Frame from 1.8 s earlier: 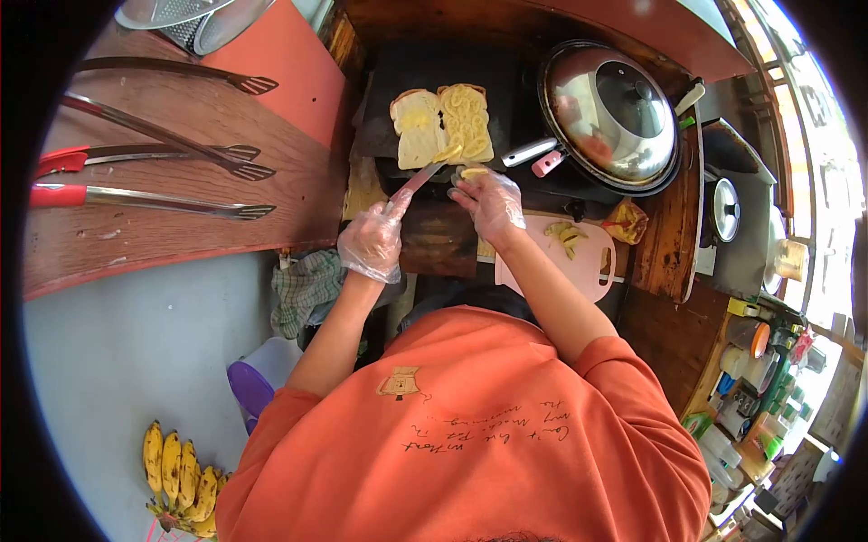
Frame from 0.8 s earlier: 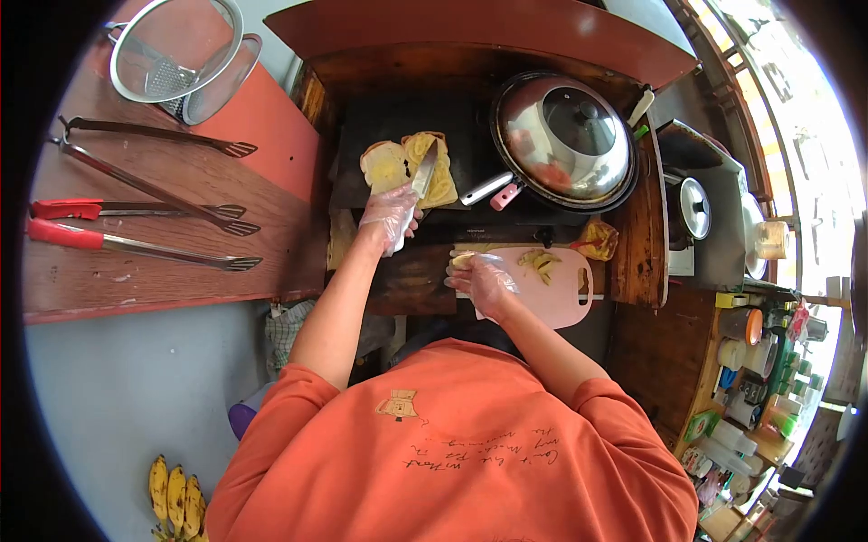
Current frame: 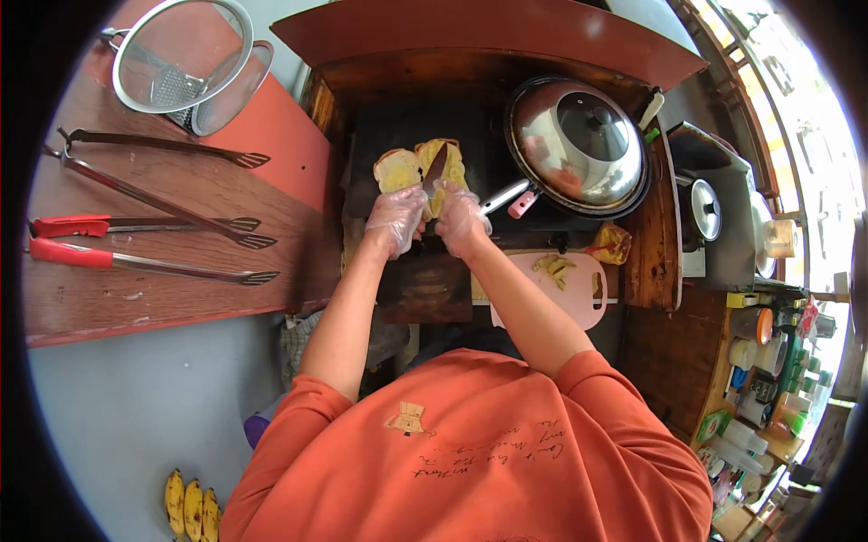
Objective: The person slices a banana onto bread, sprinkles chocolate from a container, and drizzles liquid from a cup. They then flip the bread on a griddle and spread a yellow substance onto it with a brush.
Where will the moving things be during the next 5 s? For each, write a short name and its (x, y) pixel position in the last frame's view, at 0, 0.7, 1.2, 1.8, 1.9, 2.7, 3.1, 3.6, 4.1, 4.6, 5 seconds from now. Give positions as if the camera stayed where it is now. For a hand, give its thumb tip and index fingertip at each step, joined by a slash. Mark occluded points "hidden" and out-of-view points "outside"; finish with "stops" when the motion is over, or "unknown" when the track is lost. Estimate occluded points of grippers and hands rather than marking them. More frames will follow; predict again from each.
white-handled kitchen knife: (427, 186) (425, 191) (401, 231) (389, 305) (399, 308) (427, 287) (427, 286) (427, 286) (427, 286) (427, 286) hidden
left hand: (425, 192)/(423, 183) (423, 193)/(424, 186) (397, 238)/(399, 225) (388, 321)/(383, 305) (398, 324)/(392, 311) (414, 292)/(414, 286) (407, 261)/(404, 256) (427, 186)/(422, 182) (424, 159)/(419, 156) (658, 373)/(663, 366) (713, 435)/(719, 429)
right hand: (443, 193)/(440, 181) (437, 198)/(439, 176) (452, 198)/(449, 191) (433, 217)/(430, 206) (452, 211)/(445, 198) (429, 177)/(426, 153) (413, 159)/(424, 149) (437, 141)/(444, 142) (593, 202)/(559, 192) (702, 332)/(684, 292) (724, 402)/(719, 388)

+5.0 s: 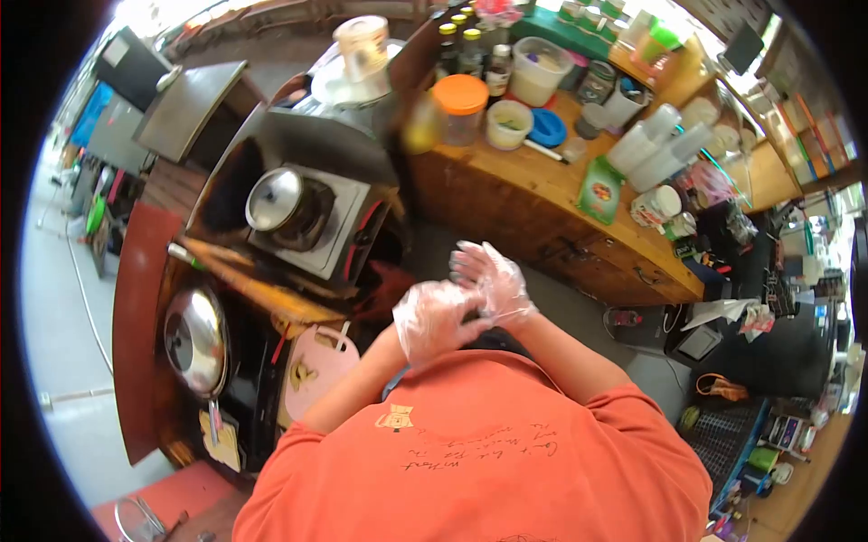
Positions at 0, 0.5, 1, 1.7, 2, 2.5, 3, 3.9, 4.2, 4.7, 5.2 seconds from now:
clear container of chocolate sprinkles: (460, 122) (465, 124) (464, 124) (544, 157) (610, 215) (633, 249) (616, 236) (596, 200) (577, 195) (532, 167) (499, 169)
round orange lid: (460, 93) (473, 93) (465, 92) (583, 113) (651, 190) (681, 232) (656, 221) (628, 159) (600, 146) (547, 111) (461, 77)
left hand: (484, 320)/(482, 304) (490, 103)/(480, 63) (483, 93)/(479, 65) (601, 131)/(637, 91) (666, 220)/(696, 211) (698, 267)/(720, 247) (656, 246)/(698, 253) (658, 188)/(653, 124) (636, 161)/(605, 101) (575, 118)/(545, 72) (483, 50)/(458, 51)
right hand: (485, 240)/(463, 241) (572, 224)/(562, 223) (497, 139)/(480, 161) (579, 119)/(547, 123) (647, 186)/(626, 178) (673, 224)/(648, 211) (634, 186)/(603, 178) (609, 175)/(583, 171) (592, 167)/(565, 163) (555, 137)/(525, 135) (538, 133)/(514, 130)

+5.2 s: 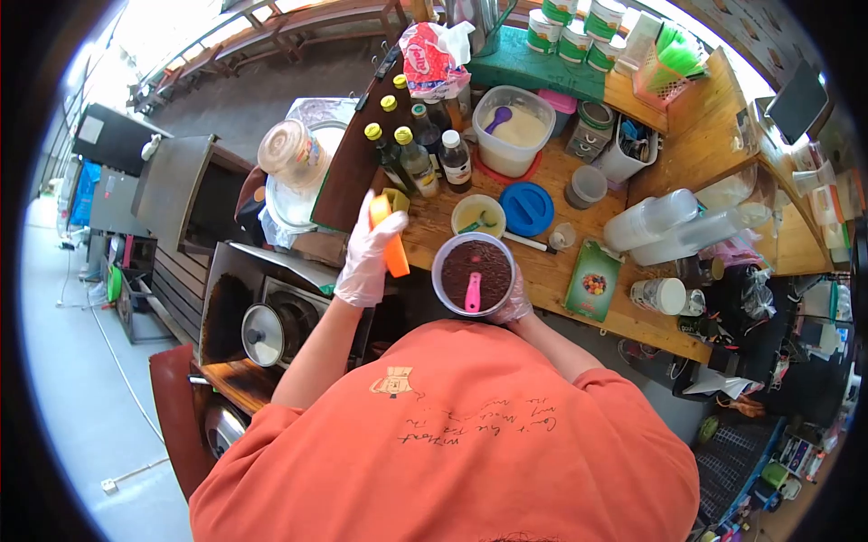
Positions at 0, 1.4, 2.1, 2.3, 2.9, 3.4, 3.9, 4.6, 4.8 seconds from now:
clear container of chocolate sprinkles: (475, 274) (400, 446) (317, 518) (313, 523) (298, 520) (307, 513) (311, 517) (320, 509) (317, 513)
round orange lid: (389, 236) (423, 239) stops
small pink plastic spoon: (473, 289) (413, 514) outside outside (279, 541) (269, 515) (262, 511) (249, 504) (247, 507)
left hand: (399, 212)/(380, 191) (396, 518)/(394, 515) outside outside outside/(276, 541) (263, 520)/(266, 517) (259, 516)/(260, 513) (245, 508)/(245, 505) (246, 509)/(243, 508)
right hand: (507, 254)/(479, 250) (401, 451)/(381, 447) (307, 506)/(308, 514) (300, 507)/(300, 518) (290, 508)/(293, 515) (298, 499)/(300, 506) (301, 504)/(297, 509) (312, 498)/(306, 503) (309, 501)/(304, 507)

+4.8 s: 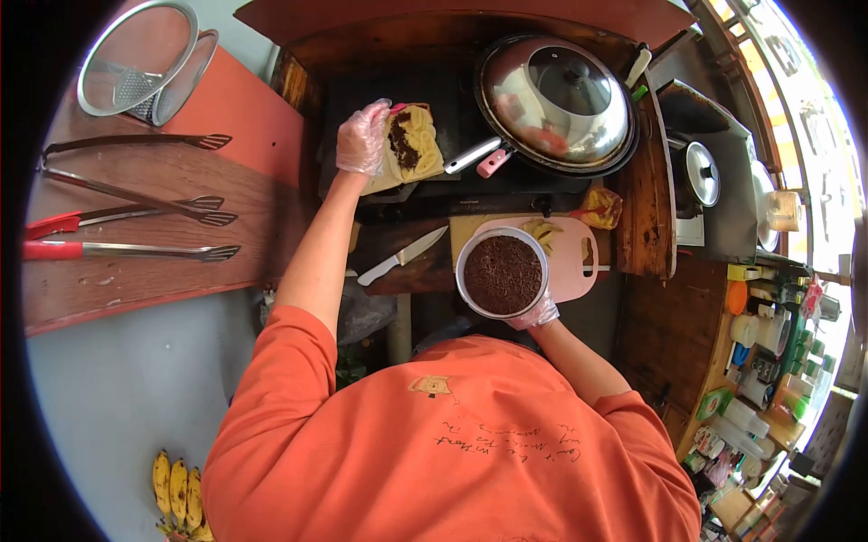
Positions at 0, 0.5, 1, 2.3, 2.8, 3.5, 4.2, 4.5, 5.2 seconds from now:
clear container of chocolate sprinkles: (502, 274) (480, 251) (449, 239) (483, 264) (492, 274) (492, 277) (478, 264) (463, 251) (452, 235)
small pink plastic spoon: (395, 108) (471, 234) (423, 235) (389, 145) (384, 118) (395, 109) (449, 226) (457, 260) (409, 218)
left hand: (386, 107)/(384, 98) (458, 238)/(459, 226) (406, 214)/(414, 221) (373, 136)/(380, 139) (368, 109)/(371, 109) (377, 102)/(376, 99) (421, 205)/(430, 204) (451, 245)/(451, 240) (381, 202)/(392, 209)
right hand: (530, 257)/(500, 244) (522, 237)/(481, 230) (494, 227)/(458, 223) (523, 247)/(485, 237) (531, 256)/(493, 245) (532, 258)/(496, 248) (522, 247)/(484, 243) (502, 234)/(464, 233) (495, 225)/(461, 222)

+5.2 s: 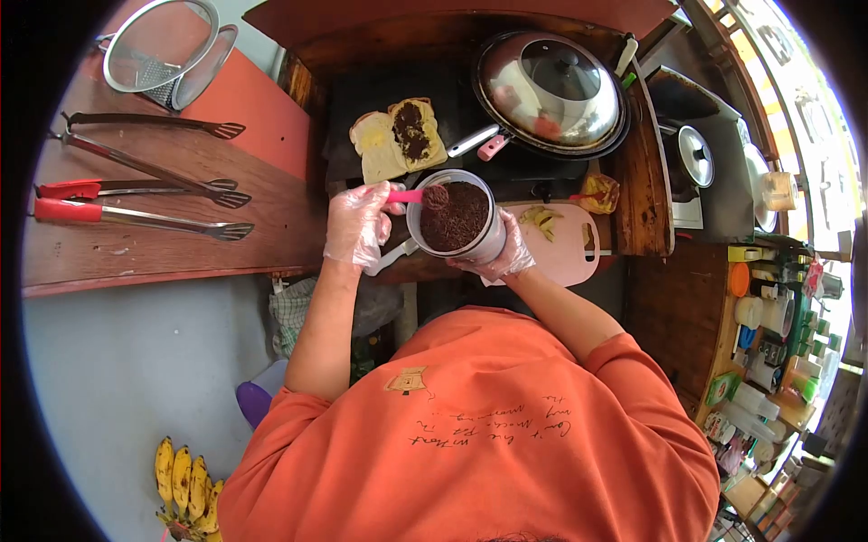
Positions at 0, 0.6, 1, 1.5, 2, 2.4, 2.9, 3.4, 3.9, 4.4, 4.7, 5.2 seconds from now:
clear container of chocolate sprinkles: (456, 217) (496, 232) (535, 240) (550, 243) (553, 247) (553, 250) (551, 252) (546, 256) (531, 248) (480, 226) (466, 221) (479, 222)
small pink plastic spoon: (415, 196) (401, 142) (405, 141) (401, 127) (398, 111) (403, 102) (401, 100) (390, 98) (370, 97) (481, 242) (440, 222) (394, 137)
left hand: (388, 181)/(398, 188) (384, 134)/(389, 137) (389, 131)/(395, 134) (386, 120)/(391, 123) (385, 104)/(387, 105) (386, 92)/(383, 93) (387, 91)/(385, 92) (380, 89)/(378, 88) (357, 92)/(353, 85) (473, 223)/(473, 219) (415, 198)/(423, 207) (370, 128)/(377, 133)
right hand: (497, 206)/(464, 204) (533, 219)/(497, 211) (536, 243)/(514, 222) (533, 258)/(525, 228) (547, 258)/(532, 230) (511, 279)/(523, 235) (558, 246)/(537, 225) (558, 246)/(534, 227) (548, 244)/(518, 227) (521, 211)/(483, 207) (514, 209)/(475, 203) (521, 212)/(484, 205)

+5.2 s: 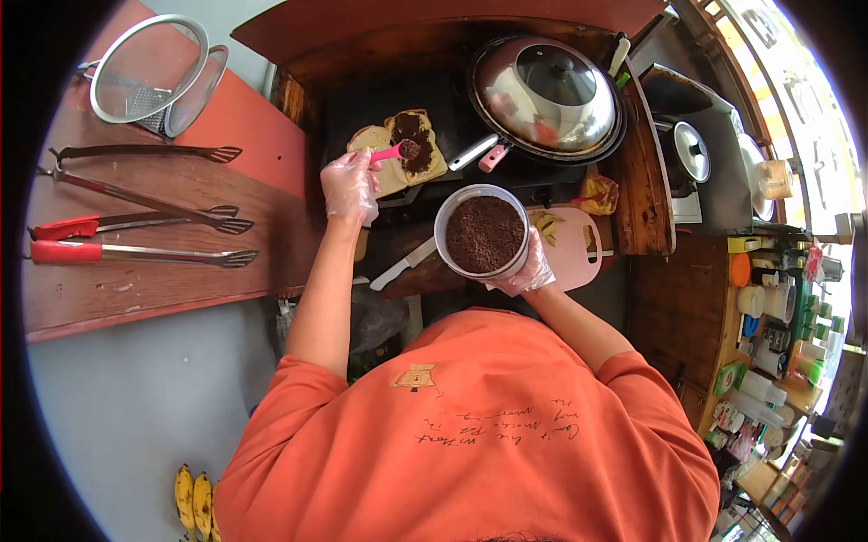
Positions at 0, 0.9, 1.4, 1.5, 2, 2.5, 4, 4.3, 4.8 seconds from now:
clear container of chocolate sprinkles: (483, 233) (535, 250) (536, 253) (535, 253) (535, 258) (538, 261) (737, 331) (763, 325) (770, 280)
small pink plastic spoon: (393, 153) (409, 151) (415, 155) (416, 155) (413, 159) (392, 150) (735, 329) (753, 315) (770, 279)
left hand: (369, 145)/(376, 150) (394, 142)/(397, 145) (399, 145)/(400, 147) (401, 146)/(401, 148) (400, 150)/(400, 148) (375, 144)/(374, 144) (763, 323)/(753, 316) (773, 315)/(768, 318) (762, 279)/(764, 272)
right hand: (524, 221)/(487, 216) (534, 259)/(515, 236) (543, 259)/(518, 237) (544, 258)/(519, 236) (536, 266)/(514, 243) (533, 270)/(514, 247) (751, 334)/(743, 315) (760, 327)/(758, 314) (754, 312)/(743, 307)

